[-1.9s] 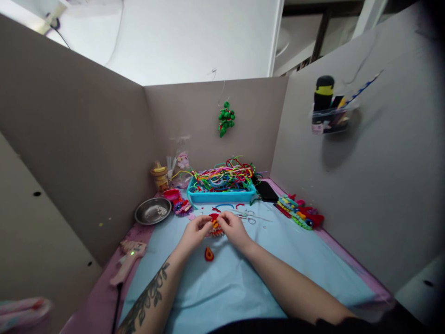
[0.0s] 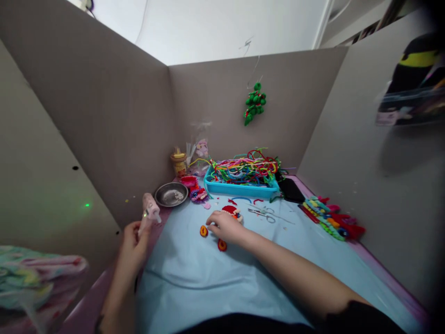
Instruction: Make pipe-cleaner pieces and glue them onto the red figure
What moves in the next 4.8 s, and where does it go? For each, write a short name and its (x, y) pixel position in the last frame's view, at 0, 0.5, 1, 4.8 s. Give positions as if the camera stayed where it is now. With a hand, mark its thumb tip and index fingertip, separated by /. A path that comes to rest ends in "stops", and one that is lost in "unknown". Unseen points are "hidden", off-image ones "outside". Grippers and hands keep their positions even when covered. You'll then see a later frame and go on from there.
pink hot glue gun: (147, 215) (177, 218) (181, 225) hidden
orange-yellow pipe-cleaner loop: (203, 231) (204, 231) (205, 239) (221, 230)
left hand: (150, 225)/(145, 223) (181, 234)/(179, 222) (185, 238)/(184, 228) unknown
right hand: (210, 227)/(206, 227) (207, 237)/(203, 230) (209, 234)/(207, 234) (229, 236)/(222, 236)

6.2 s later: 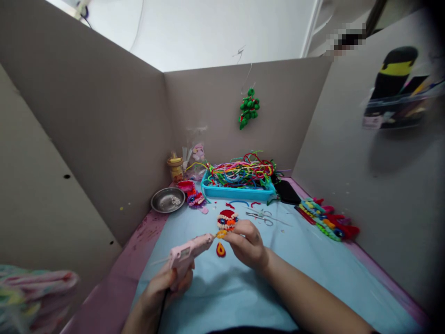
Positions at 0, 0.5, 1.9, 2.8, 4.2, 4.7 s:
pink hot glue gun: (189, 253) (193, 259) (147, 246) stops
orange-yellow pipe-cleaner loop: (221, 235) (223, 231) (221, 223) (224, 216) (219, 220) (218, 220)
red teardrop pipe-cleaner piece: (197, 240) (197, 240) (206, 243) (212, 216) (218, 220) (217, 220)
left hand: (174, 271)/(196, 264) (182, 274)/(197, 264) (203, 246)/(208, 241) (212, 215)/(211, 209) (219, 225)/(220, 216) (220, 226)/(221, 215)
right hand: (230, 236)/(223, 238) (232, 232)/(225, 234) (229, 221)/(225, 224) (229, 214)/(230, 216) (223, 218)/(224, 219) (223, 218)/(224, 219)

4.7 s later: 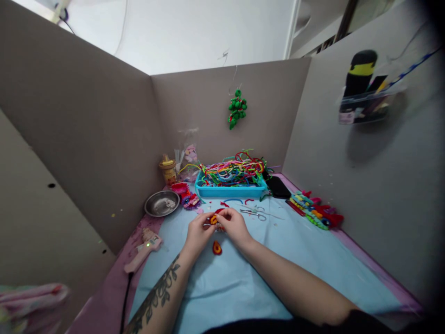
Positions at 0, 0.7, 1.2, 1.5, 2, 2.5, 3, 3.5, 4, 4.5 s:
left hand: (215, 225)/(216, 215) (217, 224)/(212, 210) (212, 221)/(208, 210) stops

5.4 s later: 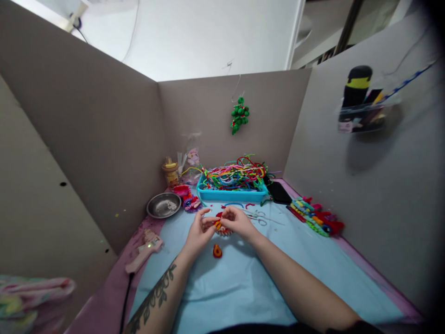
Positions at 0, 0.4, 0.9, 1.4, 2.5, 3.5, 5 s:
orange-yellow pipe-cleaner loop: (218, 225) (219, 221) (217, 221) (217, 222) (217, 225) (220, 216) (224, 215)
red teardrop pipe-cleaner piece: (218, 225) (219, 221) (217, 220) (217, 221) (216, 225) (220, 216) (223, 215)
left hand: (218, 226)/(210, 212) (215, 227)/(209, 210) (216, 225)/(217, 226) (216, 226)/(216, 227) (220, 231)/(220, 225) (199, 238)/(196, 227) (193, 221)/(189, 216)
right hand: (220, 221)/(225, 219) (223, 217)/(228, 215) (222, 218)/(227, 216) (222, 218)/(227, 216) (222, 220)/(226, 219) (227, 214)/(230, 214) (229, 212)/(232, 213)

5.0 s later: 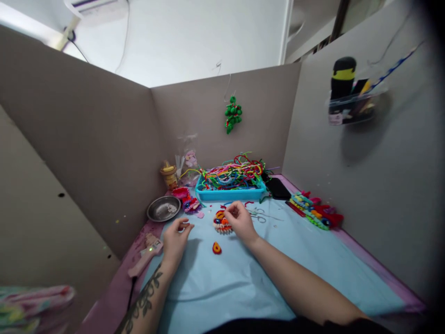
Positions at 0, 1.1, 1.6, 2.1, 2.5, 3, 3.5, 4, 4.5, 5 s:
orange-yellow pipe-cleaner loop: (220, 215) (218, 219) (217, 219) (221, 216) (228, 230) (223, 211) (220, 218) stops
red teardrop pipe-cleaner piece: (220, 215) (218, 219) (216, 218) (220, 215) (225, 230) (223, 211) (219, 217) stops
left hand: (191, 223)/(187, 218) (217, 223)/(217, 218) (215, 222)/(216, 224) (210, 218)/(209, 209) (217, 212)/(215, 205) (196, 203)/(202, 205) (218, 221)/(219, 222) (217, 223)/(218, 225) (218, 223)/(220, 221) (216, 222)/(216, 224)
right hand: (226, 212)/(229, 212) (223, 214)/(228, 214) (222, 215)/(227, 214) (224, 213)/(230, 210) (228, 221)/(229, 215) (229, 207)/(233, 204) (225, 213)/(226, 209) stops

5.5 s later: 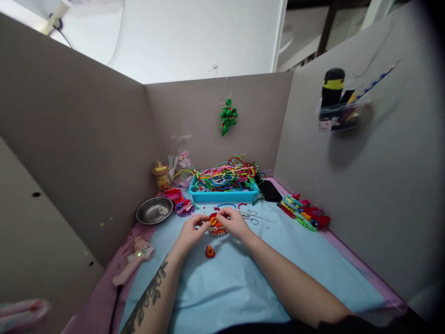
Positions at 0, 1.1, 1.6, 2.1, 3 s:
pink hot glue gun: (133, 263) hidden (138, 247) (189, 224) (206, 238)
orange-yellow pipe-cleaner loop: (213, 221) (219, 215) (227, 205) (224, 208) (218, 212)
red teardrop pipe-cleaner piece: (213, 220) (219, 215) (226, 205) (222, 208) (217, 213)
right hand: (218, 216)/(218, 220) (223, 210)/(224, 213) (229, 205)/(229, 206) (225, 208)/(226, 209) (220, 213)/(220, 215)

